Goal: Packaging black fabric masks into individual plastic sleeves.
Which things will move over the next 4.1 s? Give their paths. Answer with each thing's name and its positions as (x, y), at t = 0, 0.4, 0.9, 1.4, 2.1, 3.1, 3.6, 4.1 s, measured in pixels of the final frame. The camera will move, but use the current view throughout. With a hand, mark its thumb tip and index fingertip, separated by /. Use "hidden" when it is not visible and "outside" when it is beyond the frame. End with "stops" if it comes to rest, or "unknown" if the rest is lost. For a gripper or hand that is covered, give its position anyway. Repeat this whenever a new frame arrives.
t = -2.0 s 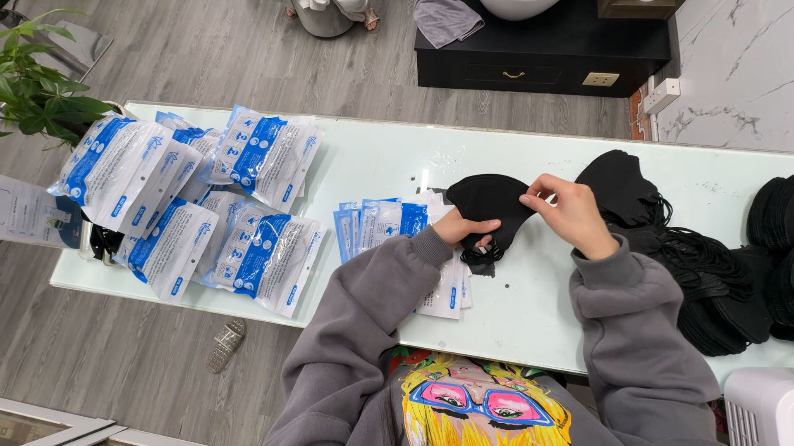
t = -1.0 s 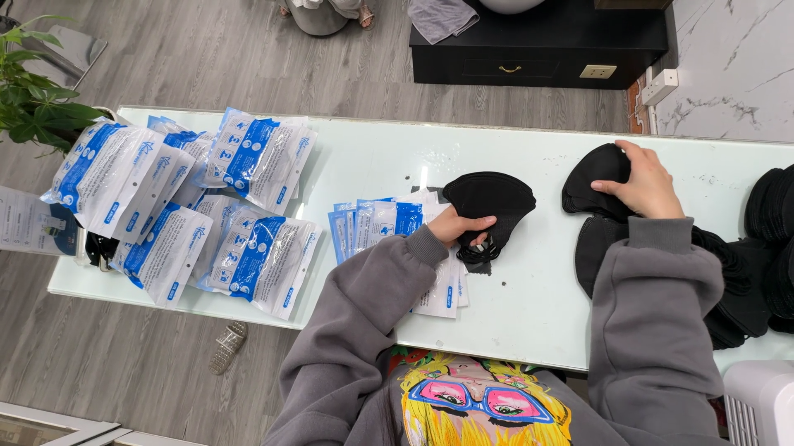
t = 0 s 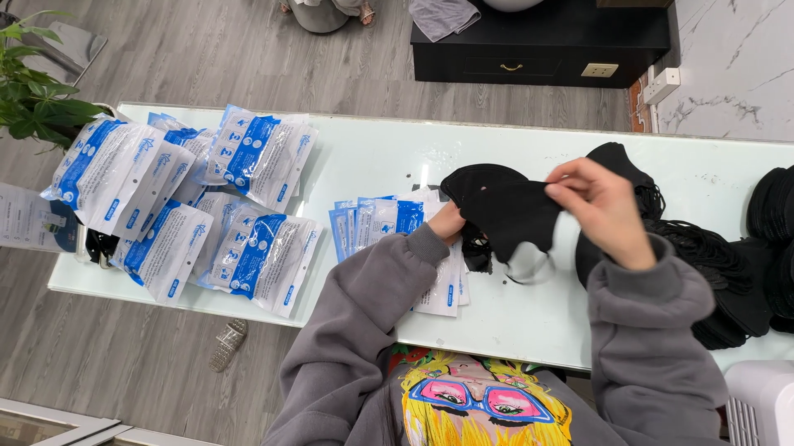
stack of black fabric masks: (476, 188) (485, 207) (492, 205) (493, 203) (493, 202) (484, 208) (488, 205) (494, 204)
black fabric mask: (515, 216) (500, 194) (493, 202) (495, 202) (494, 201) hidden hidden hidden
black fabric mask: (617, 168) (617, 168) (617, 168) (617, 168) (598, 178) (495, 198) (483, 203) (490, 202)
left hand: (486, 198)/(496, 184) (445, 175)/(509, 197) (500, 223)/(503, 222) (501, 223)/(491, 233) (499, 221)/(494, 230) (469, 190)/(508, 200) (500, 227)/(508, 214) (501, 228)/(492, 235)
right hand: (549, 189)/(551, 182) (538, 173)/(537, 171) (551, 174)/(547, 163) (595, 188)/(609, 141) (613, 170)/(615, 155) (532, 180)/(539, 177) (504, 195)/(509, 165) (601, 179)/(586, 155)

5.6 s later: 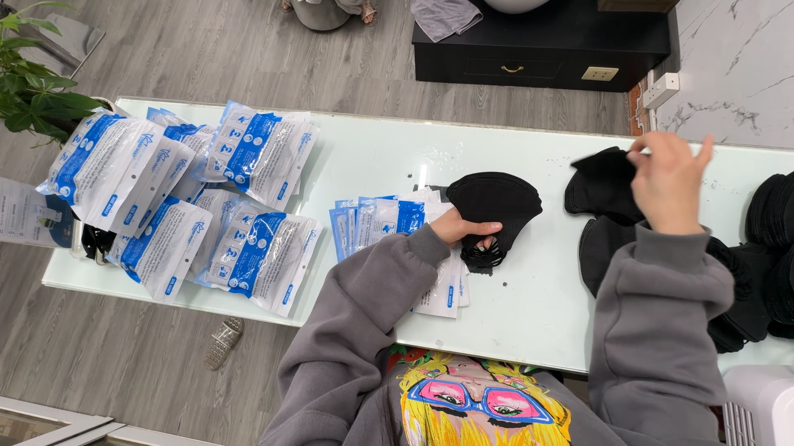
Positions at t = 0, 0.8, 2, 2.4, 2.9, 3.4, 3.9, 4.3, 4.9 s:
stack of black fabric masks: (494, 204) (487, 208) (494, 204) (495, 204) (493, 200) (479, 188) (491, 203) stops
black fabric mask: (608, 175) (491, 203) (499, 203) (501, 203) (499, 201) hidden hidden hidden hidden
black fabric mask: hidden (601, 186) (601, 186) (594, 187) (615, 183) (545, 209) (497, 201) stops
left hand: (502, 226)/(497, 233) (448, 180)/(510, 200) (499, 220)/(504, 217) (500, 220)/(503, 220) (501, 229)/(506, 213) (492, 200)/(507, 208) (457, 183)/(508, 200) (497, 225)/(502, 203) (500, 231)/(506, 218)
right hand: (641, 155)/(636, 157) (527, 175)/(532, 181) (600, 179)/(597, 159) (599, 178)/(605, 157) (634, 164)/(635, 154) (574, 181)/(576, 172) (533, 180)/(534, 180) (529, 185)/(535, 177) (596, 178)/(594, 151)

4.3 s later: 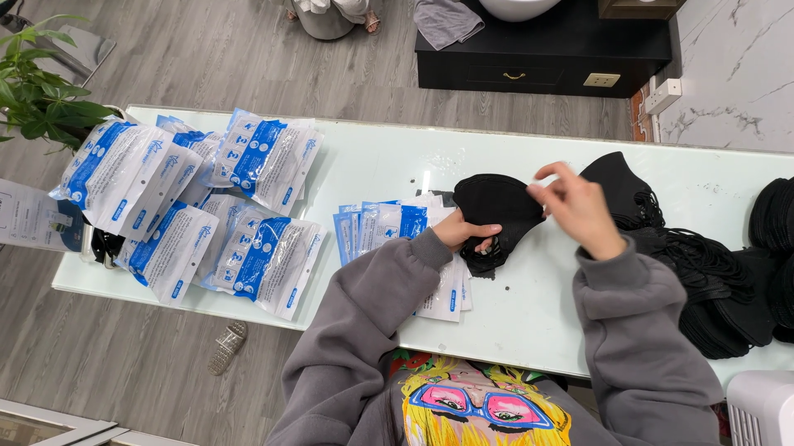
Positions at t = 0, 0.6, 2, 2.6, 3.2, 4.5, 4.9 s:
stack of black fabric masks: (498, 208) (500, 209) (485, 188) (496, 213) (499, 210) (500, 208) (497, 204)
black fabric mask: (615, 185) (615, 185) (513, 227) (502, 205) (499, 209) (500, 207) (495, 202)
black fabric mask: hidden hidden hidden (615, 177) (615, 177) (592, 190) (612, 183)
left hand: (501, 229)/(506, 206) (504, 235)/(510, 221) (489, 197)/(495, 190) (464, 189)/(513, 205) (503, 231)/(505, 227) (503, 231)/(511, 220) (502, 222)/(506, 216)
right hand: (532, 188)/(538, 180) (599, 182)/(597, 155) (558, 202)/(556, 199) (548, 192)/(547, 187) (567, 181)/(562, 175) (600, 187)/(615, 159) (640, 176)/(649, 169)

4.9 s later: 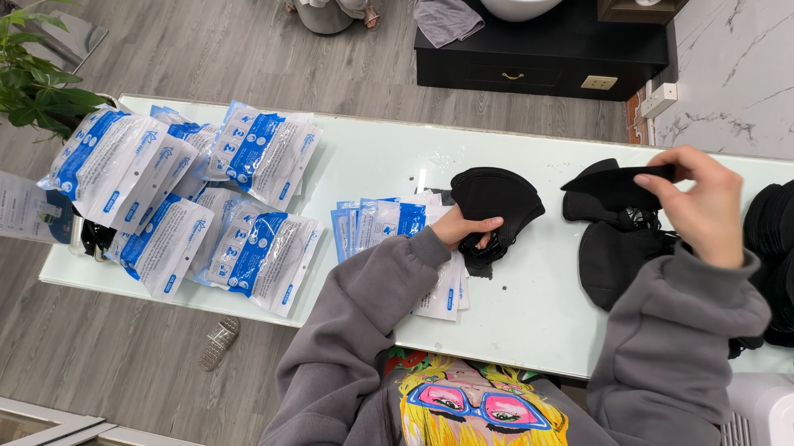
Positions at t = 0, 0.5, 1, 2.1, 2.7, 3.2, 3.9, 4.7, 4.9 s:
stack of black fabric masks: (498, 203) (483, 189) (490, 203) (500, 209) (501, 209) (498, 205) (487, 202) stops
black fabric mask: (614, 185) (519, 221) (505, 207) (502, 209) (502, 209) (500, 205) hidden hidden hidden
black fabric mask: hidden (607, 185) (607, 185) (607, 185) (596, 193) (608, 187) (516, 210) (508, 213) (508, 212)
left hand: (502, 221)/(507, 216) (498, 221)/(501, 219) (461, 180)/(489, 185) (503, 229)/(502, 232) (501, 231)/(508, 219) (498, 216)/(501, 216) (459, 178)/(498, 187) (503, 193)/(496, 190) (515, 211)/(502, 192)
right hand: (641, 178)/(650, 172) (544, 207)/(553, 200) (539, 195)/(545, 199) (597, 189)/(606, 157) (602, 184)/(620, 166) (637, 161)/(635, 155) (548, 186)/(545, 179) (532, 188)/(530, 180) (530, 192)/(529, 181)

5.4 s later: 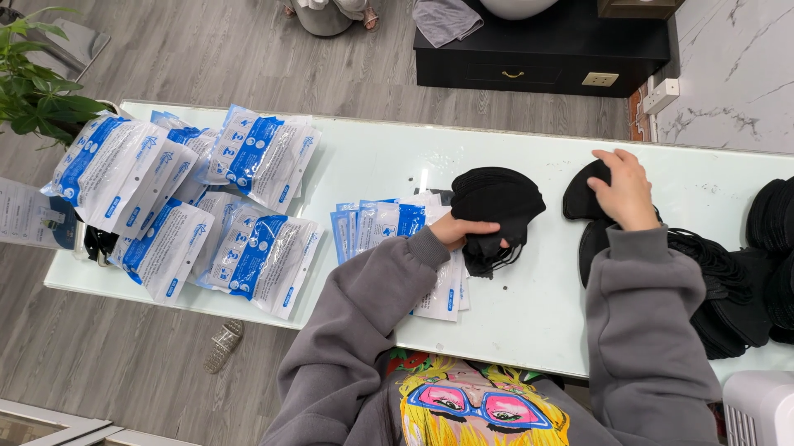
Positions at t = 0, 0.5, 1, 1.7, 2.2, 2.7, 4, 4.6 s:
stack of black fabric masks: (496, 204) (497, 205) (495, 202) (482, 191) (488, 202) (494, 202) (491, 199) (485, 195)
black fabric mask: (587, 192) (587, 192) (595, 191) (503, 208) (486, 208) (491, 205) (490, 200) hidden
black fabric mask: hidden hidden hidden hidden (595, 193) (595, 193) (609, 178) (505, 202)
left hand: (500, 226)/(512, 219) (495, 238)/(510, 215) (498, 232)/(504, 217) (484, 199)/(483, 181) (494, 212)/(502, 197) (497, 230)/(501, 212) (497, 225)/(499, 221) (454, 184)/(486, 182)
right hand: (594, 180)/(596, 152) (591, 185)/(602, 159) (616, 169)/(613, 161) (549, 193)/(551, 183) (527, 198)/(526, 186) (581, 176)/(582, 156) (638, 159)/(636, 154) (547, 182)/(548, 173)

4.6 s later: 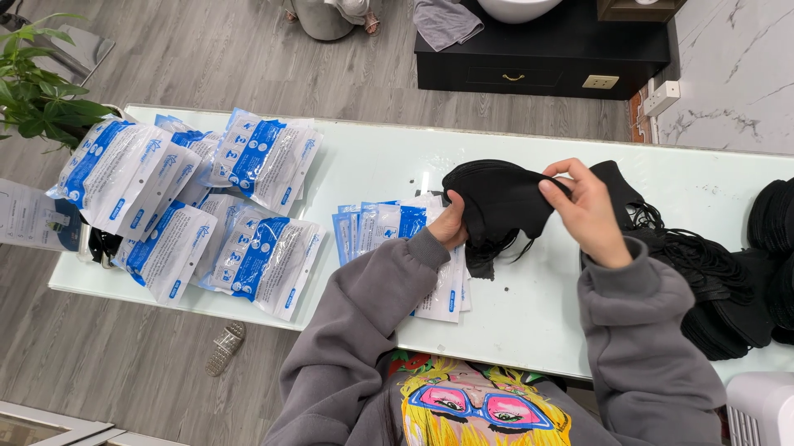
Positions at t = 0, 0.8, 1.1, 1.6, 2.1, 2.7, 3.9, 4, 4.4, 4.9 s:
stack of black fabric masks: (486, 196) (489, 201) (494, 200) (496, 201) (495, 201) (494, 198) (487, 188) (485, 187) (474, 180) (485, 187)
black fabric mask: (617, 186) (617, 186) (617, 186) (617, 186) (594, 190) (615, 173) (498, 196) (497, 196) (482, 188) (497, 188)
left hand: (455, 185)/(487, 183) (498, 220)/(502, 201) (498, 230)/(500, 222) (499, 230)/(502, 224) (499, 229)/(501, 227) (499, 225)/(506, 208) (484, 193)/(498, 198) (481, 191)/(495, 194) (468, 182)/(475, 181) (493, 214)/(492, 215)
right hand: (548, 183)/(549, 174) (521, 191)/(526, 185) (598, 180)/(591, 161) (598, 189)/(605, 158) (594, 187)/(616, 155) (640, 154)/(647, 153) (509, 218)/(513, 196) (508, 219)/(517, 188) (496, 240)/(495, 208) (594, 188)/(596, 159)

